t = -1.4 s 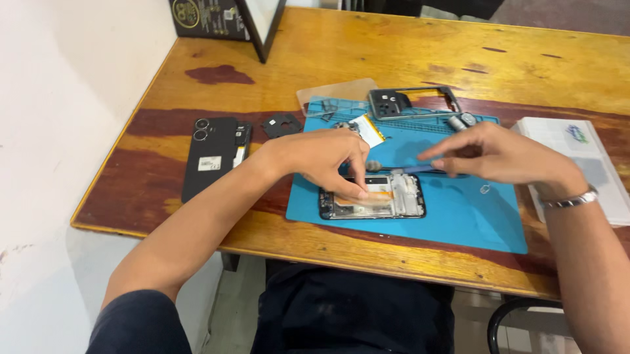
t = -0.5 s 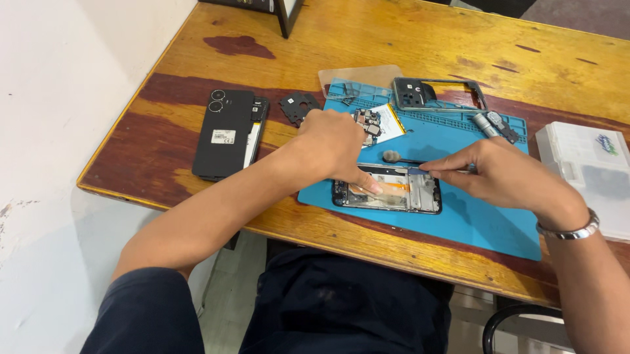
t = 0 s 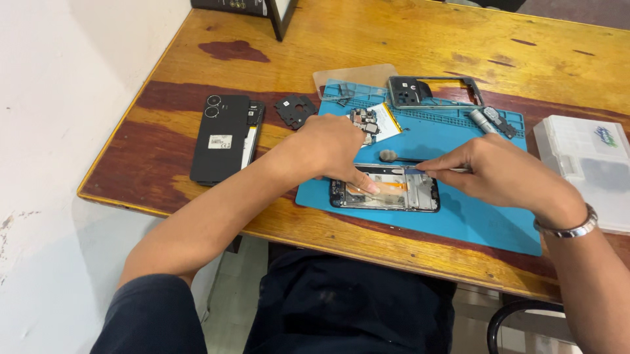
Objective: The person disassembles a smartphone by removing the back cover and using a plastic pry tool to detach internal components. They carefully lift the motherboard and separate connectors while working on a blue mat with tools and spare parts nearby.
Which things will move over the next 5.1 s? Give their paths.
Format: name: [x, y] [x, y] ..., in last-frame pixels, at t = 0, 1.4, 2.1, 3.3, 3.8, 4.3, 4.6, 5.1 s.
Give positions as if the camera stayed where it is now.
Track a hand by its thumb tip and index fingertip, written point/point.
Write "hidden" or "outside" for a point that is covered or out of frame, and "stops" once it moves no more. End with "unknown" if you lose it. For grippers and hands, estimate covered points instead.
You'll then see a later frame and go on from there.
blue-handled pry tool with metal blade: [420, 172] [438, 173] [440, 174] [437, 171] [438, 171] [451, 134] [443, 139] [450, 148]
left hand: [370, 200]/[341, 156] [374, 200]/[362, 142] [374, 200]/[359, 146] [373, 199]/[356, 148] [373, 200]/[354, 150] [374, 200]/[359, 146] stops
right hand: [436, 179]/[426, 167] [438, 179]/[424, 167] [436, 179]/[421, 166] [433, 181]/[421, 167] [436, 181]/[428, 167] [444, 136]/[444, 138] [434, 139]/[435, 141] [447, 151]/[435, 147]

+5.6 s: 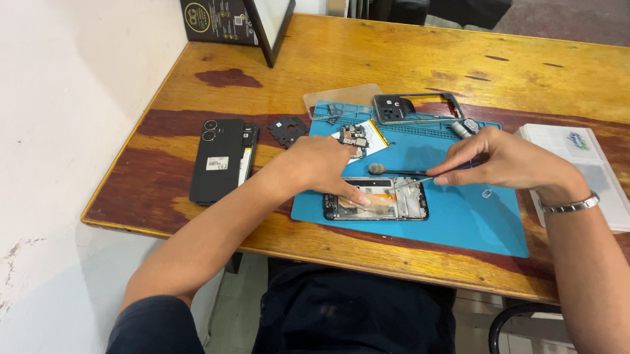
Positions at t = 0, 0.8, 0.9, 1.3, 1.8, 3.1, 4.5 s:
blue-handled pry tool with metal blade: [440, 174] [429, 175] [429, 174] [409, 178] stops
right hand: [438, 186]/[430, 177] [436, 184]/[434, 176] [436, 183]/[430, 173] [437, 187]/[413, 175] [428, 187]/[408, 175] [427, 189]/[408, 179] [432, 187]/[415, 180]

